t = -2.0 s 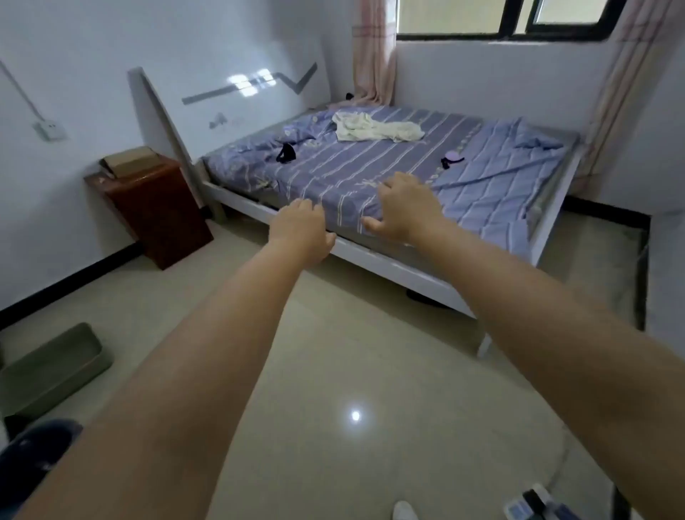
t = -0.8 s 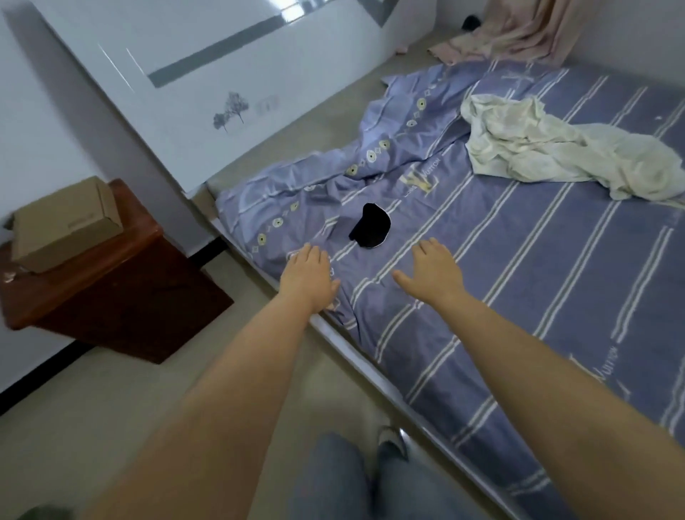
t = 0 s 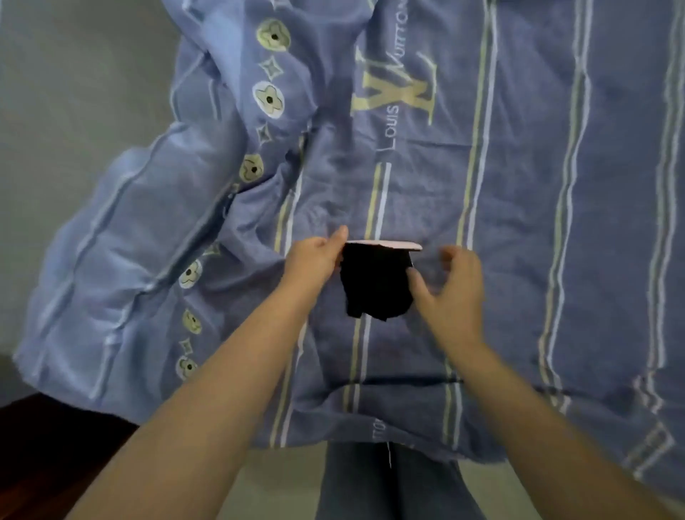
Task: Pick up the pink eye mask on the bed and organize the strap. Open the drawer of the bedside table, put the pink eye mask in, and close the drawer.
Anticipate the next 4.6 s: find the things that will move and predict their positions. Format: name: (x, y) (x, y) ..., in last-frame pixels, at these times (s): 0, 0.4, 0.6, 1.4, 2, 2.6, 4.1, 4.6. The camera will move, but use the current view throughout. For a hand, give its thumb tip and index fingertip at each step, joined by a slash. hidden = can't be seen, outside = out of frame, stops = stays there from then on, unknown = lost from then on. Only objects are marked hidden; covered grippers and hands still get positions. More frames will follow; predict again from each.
pink eye mask with black strap: (378, 278) (380, 269) (380, 276) (403, 273) hidden hidden hidden hidden
left hand: (344, 229)/(342, 258) (351, 250)/(347, 263) (350, 253)/(348, 264) (388, 272)/(346, 253) outside unknown
right hand: (411, 274)/(428, 261) (350, 287)/(377, 269) (403, 312)/(403, 320) (460, 322)/(449, 315) unknown

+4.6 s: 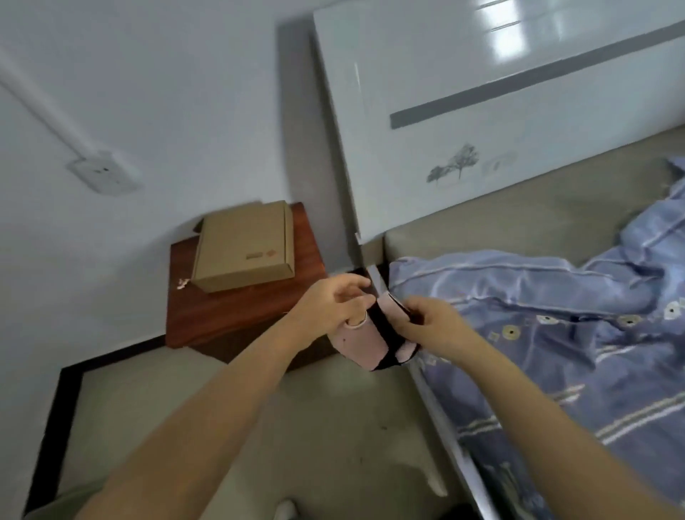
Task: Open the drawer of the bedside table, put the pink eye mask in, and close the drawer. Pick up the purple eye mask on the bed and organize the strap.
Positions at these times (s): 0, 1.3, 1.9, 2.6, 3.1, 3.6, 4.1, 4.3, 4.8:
pink eye mask with black strap: (374, 335) (212, 347) (216, 400) (239, 352) (230, 383) hidden hidden hidden hidden
wooden bedside table drawer: (257, 335) (252, 325) (260, 348) (265, 344) (269, 370) hidden hidden hidden hidden
left hand: (371, 300)/(372, 283) (213, 347)/(215, 347) (213, 396)/(217, 399) (244, 353)/(245, 339) (427, 413)/(448, 382) unknown
right hand: (388, 318)/(403, 329) (314, 310)/(329, 292) (307, 360)/(310, 353) (292, 363)/(290, 353) (480, 458)/(512, 427) unknown

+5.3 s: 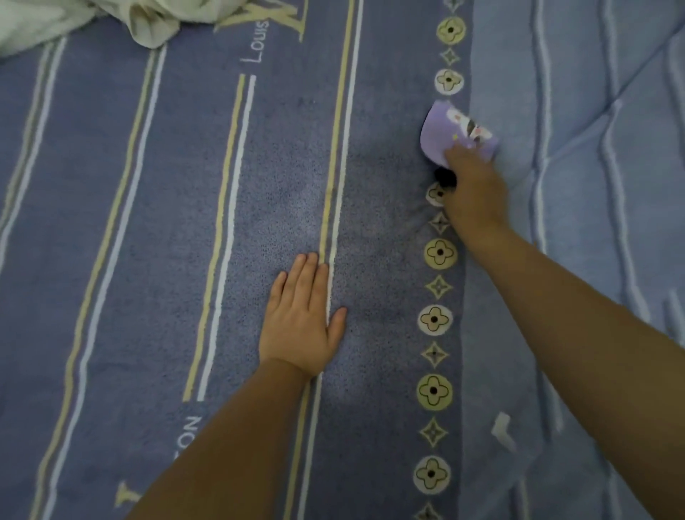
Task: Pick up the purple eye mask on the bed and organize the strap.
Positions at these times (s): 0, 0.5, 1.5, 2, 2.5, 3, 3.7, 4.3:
purple eye mask with black strap: (455, 137) (582, 475) hidden hidden hidden hidden hidden hidden
left hand: (339, 307)/(317, 276) (513, 428)/(494, 358) unknown
right hand: (460, 182)/(448, 150) (596, 405)/(595, 420) unknown

